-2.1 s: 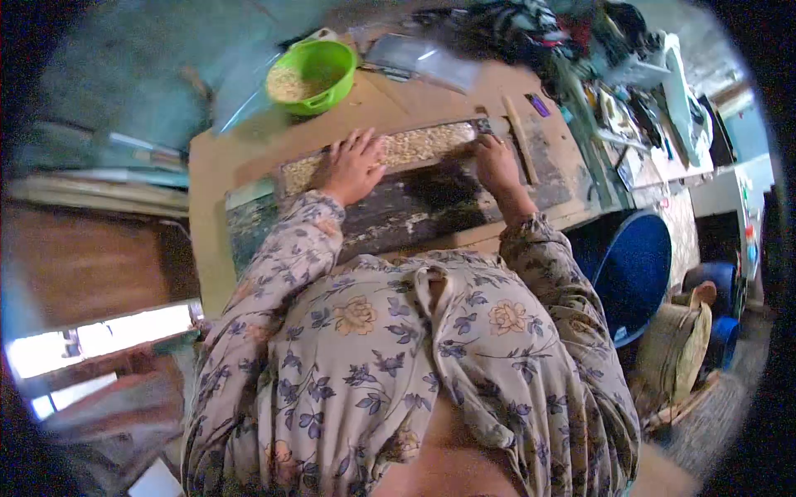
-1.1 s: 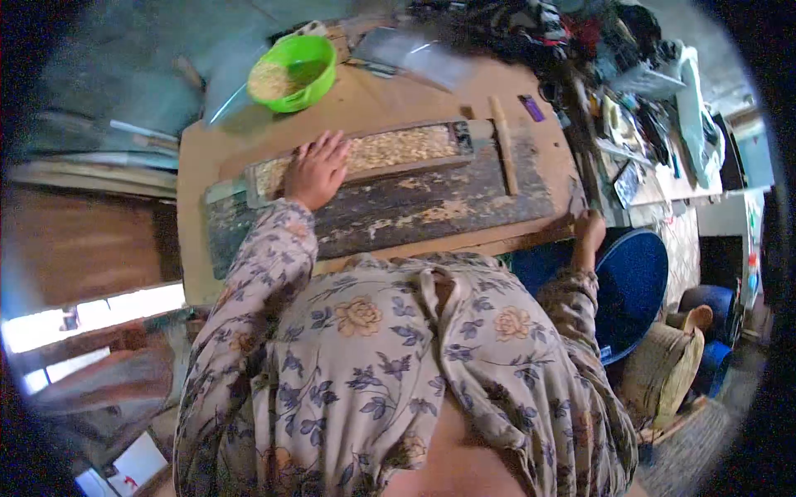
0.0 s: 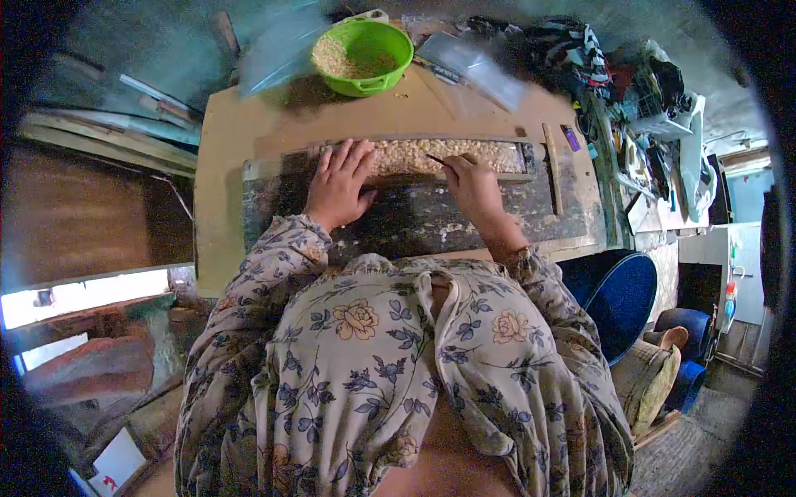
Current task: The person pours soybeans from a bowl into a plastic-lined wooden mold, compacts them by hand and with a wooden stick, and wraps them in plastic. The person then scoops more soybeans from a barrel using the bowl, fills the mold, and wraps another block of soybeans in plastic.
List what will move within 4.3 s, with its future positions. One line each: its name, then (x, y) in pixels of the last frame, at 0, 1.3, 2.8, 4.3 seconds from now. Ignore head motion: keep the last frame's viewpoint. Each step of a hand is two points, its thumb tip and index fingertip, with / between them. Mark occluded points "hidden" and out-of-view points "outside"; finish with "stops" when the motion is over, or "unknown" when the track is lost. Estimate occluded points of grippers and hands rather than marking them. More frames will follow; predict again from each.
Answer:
small knife: (438, 160) (361, 164) (537, 168) (489, 165)
left hand: (371, 193)/(375, 153) (332, 201)/(324, 166) (461, 175)/(468, 139) (465, 170)/(468, 138)
right hand: (448, 168)/(449, 162) (373, 169)/(377, 166) (540, 177)/(543, 173) (498, 173)/(497, 169)

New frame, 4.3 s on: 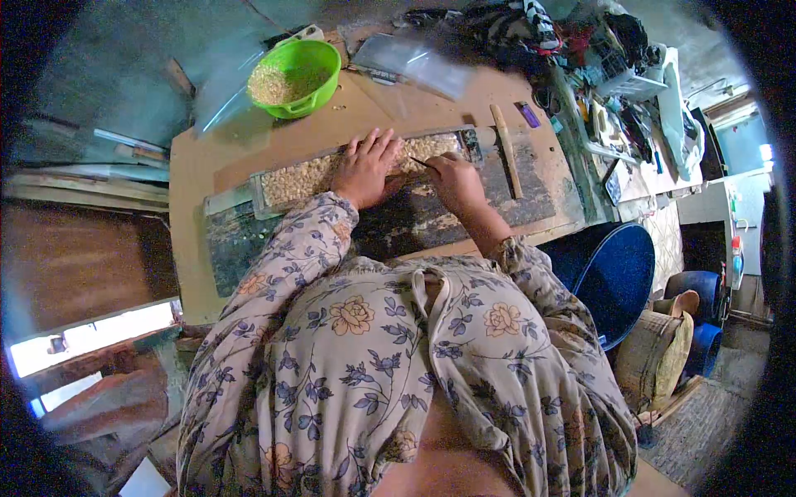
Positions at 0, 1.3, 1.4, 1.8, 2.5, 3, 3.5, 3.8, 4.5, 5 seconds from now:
small knife: (420, 163) (576, 207) stops
rectangular wooden mold: (369, 168) (368, 166) (370, 165) (365, 168) (367, 182) (366, 186) (365, 180) (365, 174) (380, 210) (377, 205)
left hand: (398, 172)/(396, 139) (298, 206)/(277, 162) (293, 210)/(268, 168) (285, 211)/(253, 177) (278, 216)/(257, 184) (275, 221)/(254, 193) (277, 219)/(255, 194) (279, 215)/(253, 189) (291, 266)/(258, 237) (294, 258)/(263, 230)
right hand: (431, 169)/(431, 165) (580, 197)/(588, 198) (561, 176)/(575, 172) (456, 176)/(484, 137) (464, 176)/(485, 141) (470, 174)/(478, 137) (464, 166)/(476, 129) (460, 167)/(478, 131) (487, 204)/(504, 167) (476, 200)/(495, 161)

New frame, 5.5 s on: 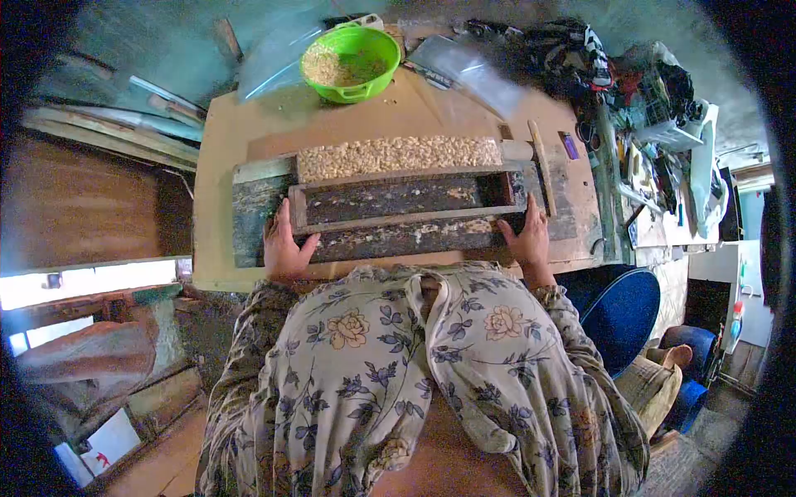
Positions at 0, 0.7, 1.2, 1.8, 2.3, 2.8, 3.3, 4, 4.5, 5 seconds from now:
rectangular wooden mold: (408, 199) (410, 214) (408, 227) (409, 231) (408, 227) (406, 216) (409, 202) (404, 197) stops
clear plastic sheet: (464, 82) (464, 82) (464, 82) (464, 82) (464, 82) (464, 82) (464, 82) (478, 37) (471, 32) (403, 43)
left hand: (316, 236)/(284, 200) (304, 233)/(281, 186) (302, 223)/(284, 187) (297, 221)/(283, 188) (301, 225)/(282, 189) (307, 229)/(283, 185) (301, 226)/(274, 186) (270, 217)/(246, 195) outside outside
right hand: (503, 222)/(533, 192) (505, 229)/(536, 193) (500, 230)/(527, 194) (499, 237)/(529, 201) (503, 231)/(527, 195) (503, 229)/(528, 192) (486, 124)/(485, 100) (507, 7)/(500, 5) outside (438, 105)/(479, 33)

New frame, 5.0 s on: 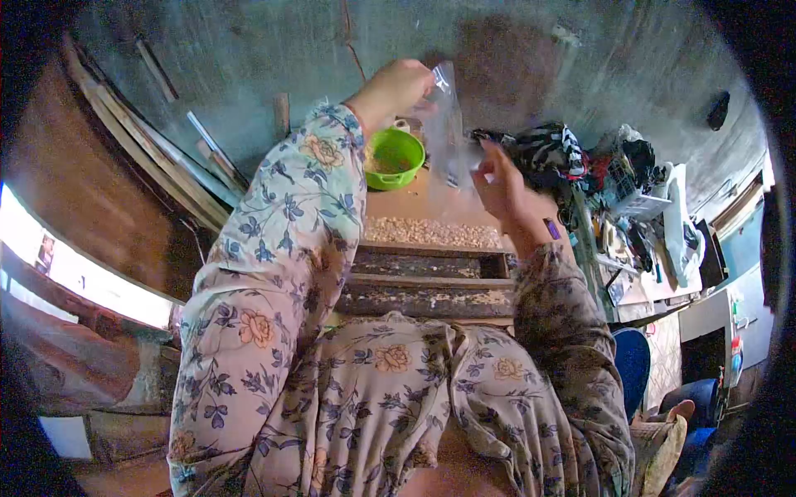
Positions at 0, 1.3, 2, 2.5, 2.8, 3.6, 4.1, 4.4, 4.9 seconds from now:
clear plastic sheet: (448, 143) (438, 246) (427, 257) (417, 273) (422, 273) stops
wooden stick: (532, 250) (532, 250) (532, 250) (532, 250) (532, 250) (530, 243) (539, 256) (484, 255) (503, 248)
left hand: (435, 82)/(435, 87) (356, 199)/(355, 200) (352, 223)/(346, 208) (330, 288)/(344, 257) (341, 285)/(348, 260) (378, 287)/(374, 264) (409, 285)/(420, 258) (391, 275)/(398, 242) (358, 263)/(356, 229)
right hand: (461, 187)/(488, 140) (531, 220)/(533, 221) (510, 234)/(509, 223) (514, 278)/(498, 268) (504, 274)/(500, 269) (535, 248)/(538, 241) (538, 276)/(541, 272) (495, 294)/(495, 286) (514, 288)/(519, 276)

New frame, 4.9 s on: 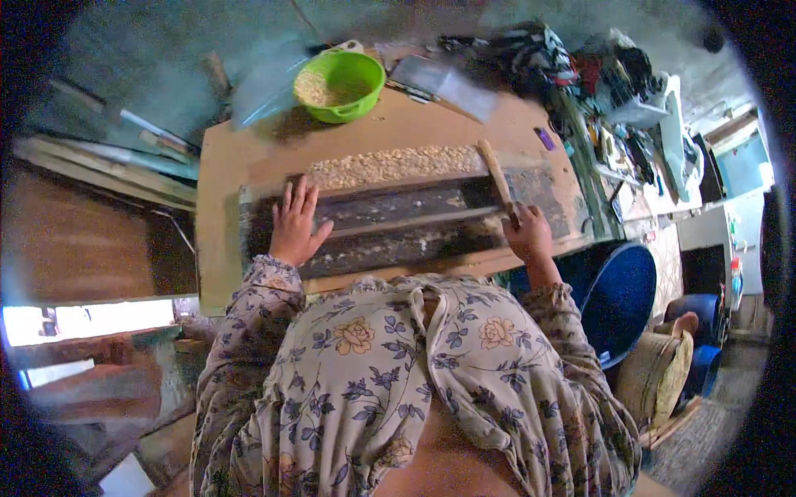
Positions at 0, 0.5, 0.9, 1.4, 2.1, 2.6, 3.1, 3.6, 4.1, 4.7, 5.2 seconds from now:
wooden stick: (499, 180) (424, 132) (354, 96) (272, 66) stops
green plastic bowl: (340, 86) (340, 86) (358, 75) (663, 261) (511, 347) (564, 299) (549, 233) (499, 186) (494, 186) (497, 168) (547, 196)
left hand: (329, 223)/(316, 184) (323, 238)/(295, 209) unknown
right hand: (514, 218)/(519, 204) (387, 92)/(389, 87) (398, 82)/(395, 82) (652, 272)/(647, 258) (486, 359)/(492, 345) (555, 324)/(560, 313) (529, 242)/(559, 246) (474, 196)/(483, 196) (503, 212)/(493, 212) (488, 184)/(486, 187) (550, 230)/(544, 217)

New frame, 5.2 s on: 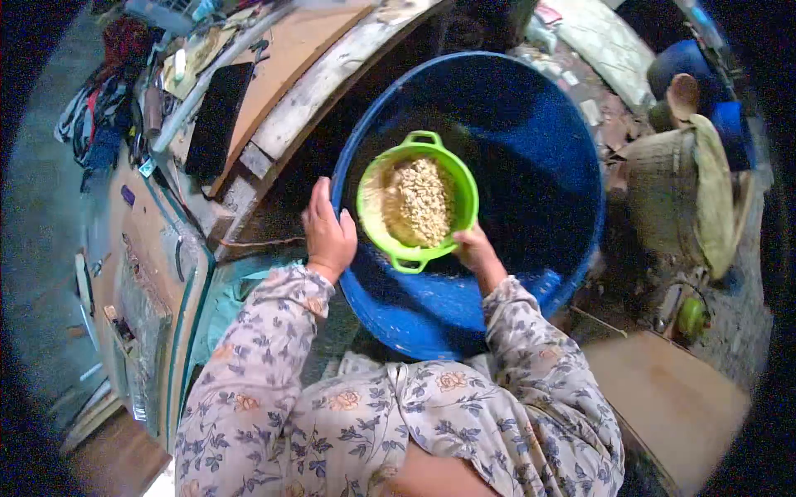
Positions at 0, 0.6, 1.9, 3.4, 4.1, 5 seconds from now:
green plastic bowl: (417, 201) (522, 243) hidden (114, 446) (116, 461) (132, 480)
left hand: (343, 210)/(326, 179) (437, 305)/(442, 296) outside (109, 489)/(113, 444) (128, 485)/(129, 454) (144, 493)/(143, 465)
right hand: (455, 231)/(452, 205) (644, 248)/(595, 214) unknown

